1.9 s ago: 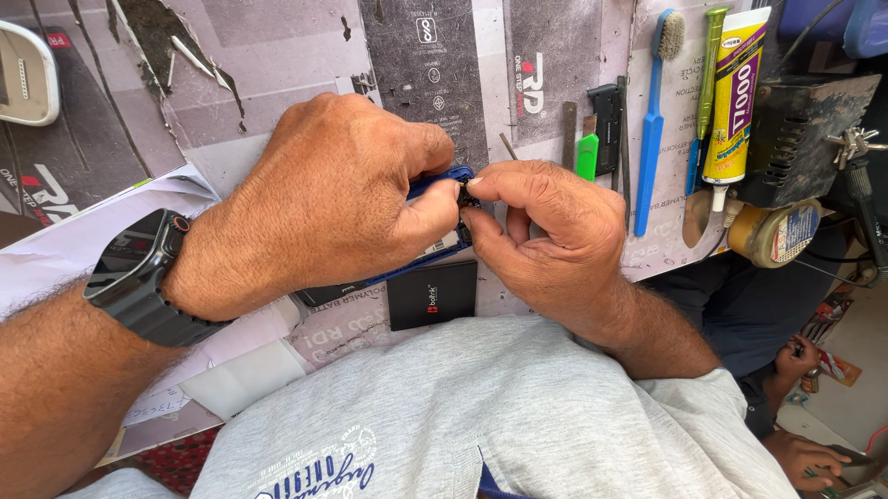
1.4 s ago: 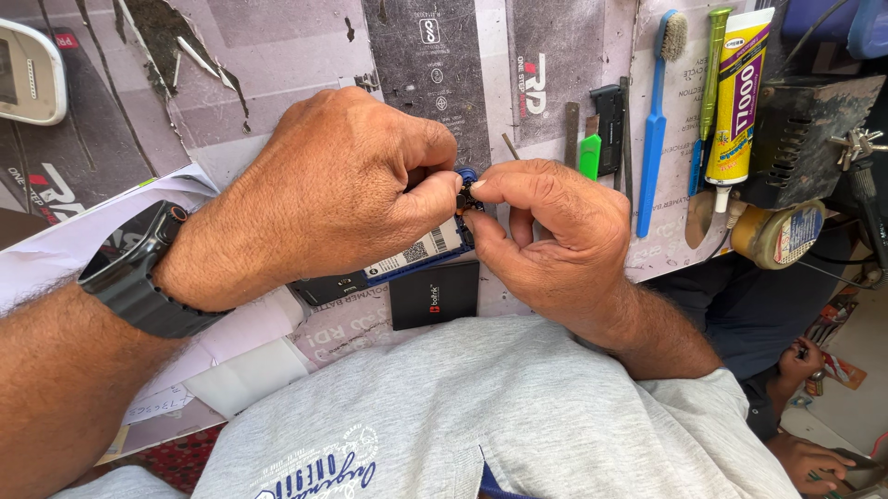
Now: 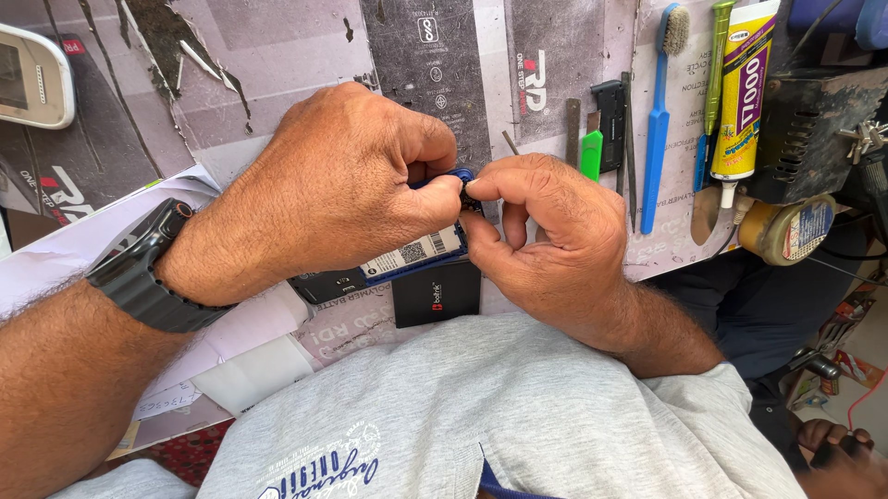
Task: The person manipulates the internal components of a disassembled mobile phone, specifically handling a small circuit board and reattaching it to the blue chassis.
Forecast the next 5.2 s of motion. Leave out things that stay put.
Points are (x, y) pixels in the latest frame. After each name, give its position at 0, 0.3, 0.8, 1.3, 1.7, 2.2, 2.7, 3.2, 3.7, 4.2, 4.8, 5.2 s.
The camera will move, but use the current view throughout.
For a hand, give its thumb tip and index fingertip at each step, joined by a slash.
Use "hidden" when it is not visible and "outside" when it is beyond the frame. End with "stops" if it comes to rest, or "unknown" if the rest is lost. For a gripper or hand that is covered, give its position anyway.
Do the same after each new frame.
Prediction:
left hand: (447, 192)/(437, 183) (445, 191)/(441, 185) (443, 195)/(438, 189) (441, 190)/(432, 195) (443, 189)/(437, 192) (443, 191)/(444, 193) (445, 188)/(439, 191) (448, 180)/(452, 176) (457, 184)/(458, 176) (454, 185)/(454, 179) (442, 179)/(448, 178) (446, 178)/(446, 185)
right hand: (467, 213)/(478, 191) (461, 214)/(493, 181) (456, 220)/(495, 181) (465, 206)/(488, 168) (455, 207)/(485, 171) (462, 207)/(476, 173) (466, 229)/(472, 170) (498, 240)/(489, 181) (493, 231)/(491, 205) stops

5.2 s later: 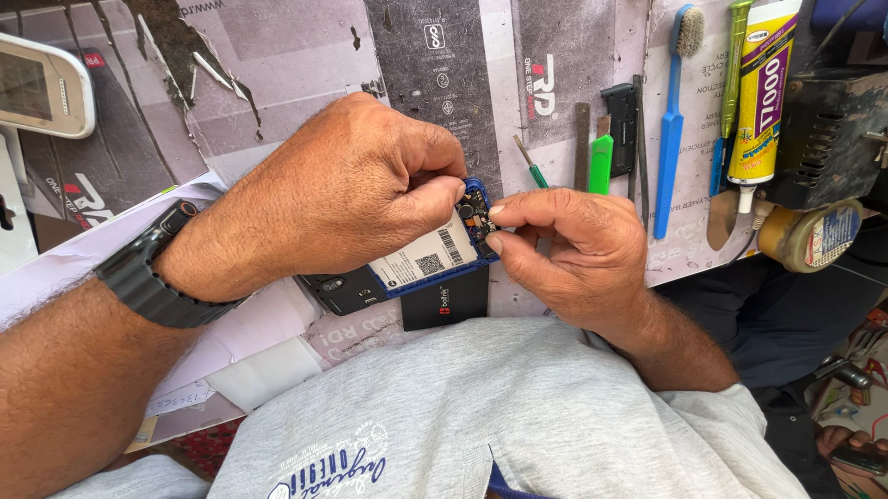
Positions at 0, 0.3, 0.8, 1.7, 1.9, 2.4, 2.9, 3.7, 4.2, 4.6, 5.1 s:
left hand: (453, 186)/(454, 192) (455, 193)/(450, 198) (457, 197)/(452, 198) (452, 193)/(438, 196) (452, 189)/(440, 192) (446, 186)/(447, 197) (444, 195)/(461, 189) (448, 196)/(448, 193) (448, 194)/(435, 199) (451, 197)/(447, 191) (432, 196)/(461, 158)

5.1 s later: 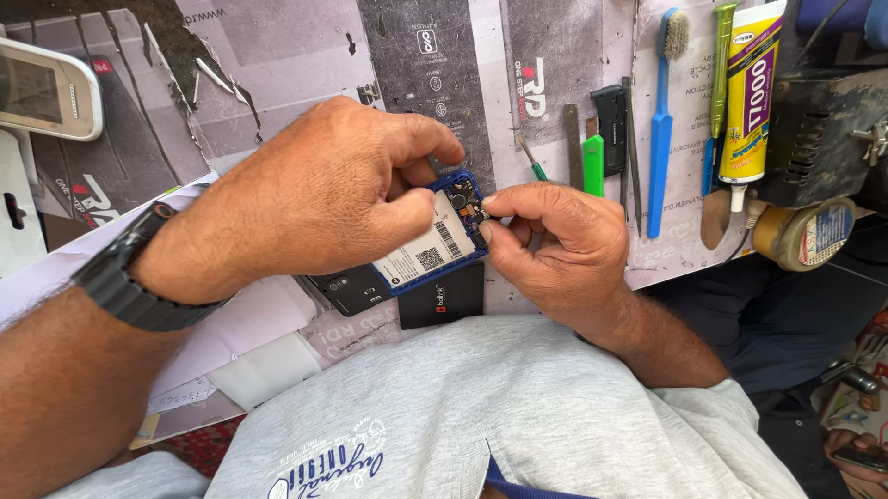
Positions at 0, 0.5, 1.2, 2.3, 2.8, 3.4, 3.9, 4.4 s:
opened phone with blue chassis: (400, 251) (396, 250) (396, 251) (393, 234) (395, 222) (376, 223) stops
small black circuit board: (469, 202) (469, 205) (469, 204) (479, 222) (481, 190) (463, 209) (465, 209) (469, 215)
left hand: (426, 195)/(454, 157) (437, 182)/(450, 171) (448, 185)/(459, 174) (460, 279)/(471, 175) (465, 249)/(469, 210) (437, 263)/(449, 221) (427, 247)/(428, 226) (428, 243)/(419, 225)
right hand: (489, 224)/(491, 204) (491, 225)/(494, 207) (491, 227)/(493, 212) (489, 231)/(482, 189) (499, 208)/(491, 175) (482, 207)/(462, 179) (481, 199)/(466, 188) (482, 199)/(469, 188)

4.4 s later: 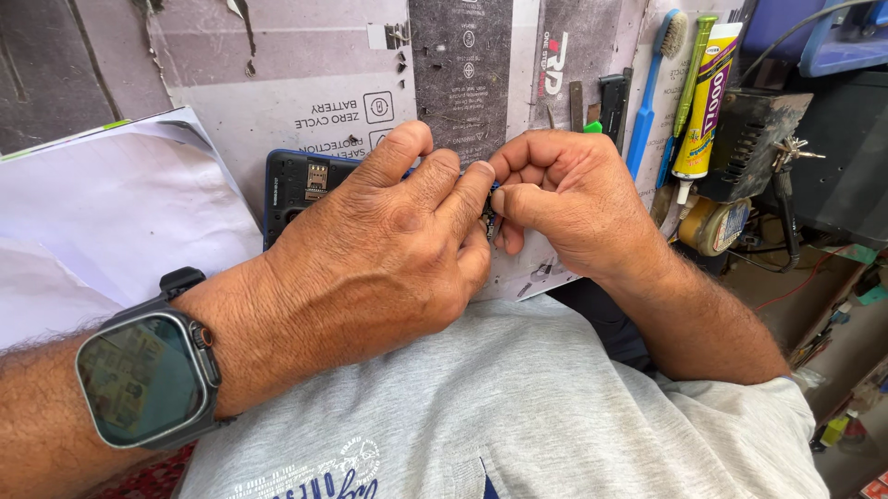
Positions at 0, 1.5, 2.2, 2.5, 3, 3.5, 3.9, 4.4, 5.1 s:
opened phone with blue chassis: (382, 211) (376, 205) (382, 195) (380, 193) (392, 187) (398, 227) stops
small black circuit board: (491, 215) (487, 198) (495, 180) (479, 156) (472, 149) (479, 168) stops
left hand: (453, 245)/(443, 224) (454, 238)/(460, 209) (469, 237)/(477, 196) (452, 213)/(492, 165) (424, 236)/(470, 96) (446, 167)/(472, 135) (461, 152)/(477, 136) (451, 164)/(472, 144) (455, 158)/(462, 154)
right hand: (498, 198)/(483, 184) (507, 218)/(485, 168) (493, 218)/(492, 146) (511, 186)/(514, 137) (461, 190)/(493, 162) (470, 190)/(491, 174) (472, 193)/(489, 171) (483, 194)/(492, 170) (488, 192)/(493, 167)

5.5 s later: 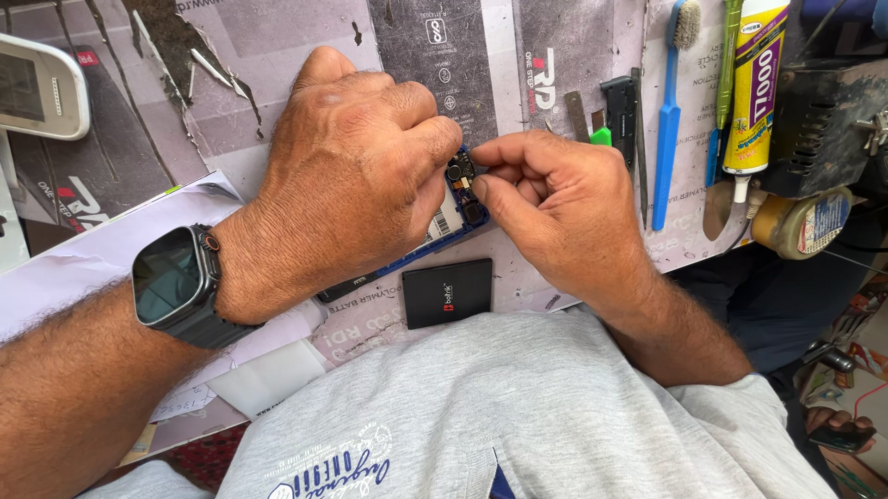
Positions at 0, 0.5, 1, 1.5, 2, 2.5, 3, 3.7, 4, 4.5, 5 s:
left hand: (434, 162)/(440, 158) (436, 157)/(441, 162) (446, 162)/(444, 157) (443, 164)/(441, 165) (436, 160)/(446, 160) (440, 155)/(445, 160) (445, 153)/(450, 156) (448, 156)/(450, 158) (454, 164)/(451, 159) (457, 164)/(457, 157) (457, 166)/(461, 157)
right hand: (482, 184)/(477, 155) (479, 185)/(475, 157) (480, 189)/(475, 161) (476, 196)/(474, 167) (479, 188)/(480, 157) (485, 181)/(496, 145) (483, 180)/(503, 145) (485, 177)/(508, 150) (485, 180)/(508, 157) stops

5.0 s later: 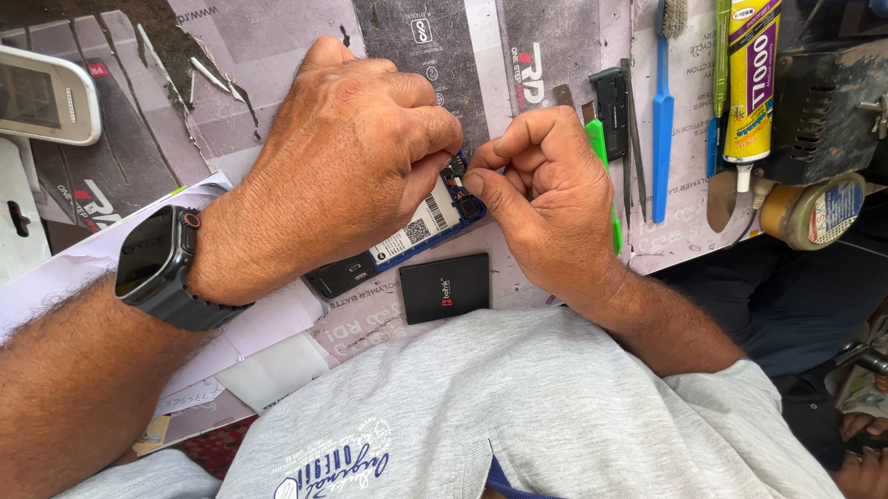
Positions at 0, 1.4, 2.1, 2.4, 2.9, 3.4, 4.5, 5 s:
left hand: (446, 157)/(450, 148) (447, 165)/(445, 157) (444, 165)/(444, 151) (446, 162)/(447, 151) (449, 166)/(447, 157) (449, 170)/(440, 165) (447, 163)/(447, 155) (442, 163)/(446, 157)

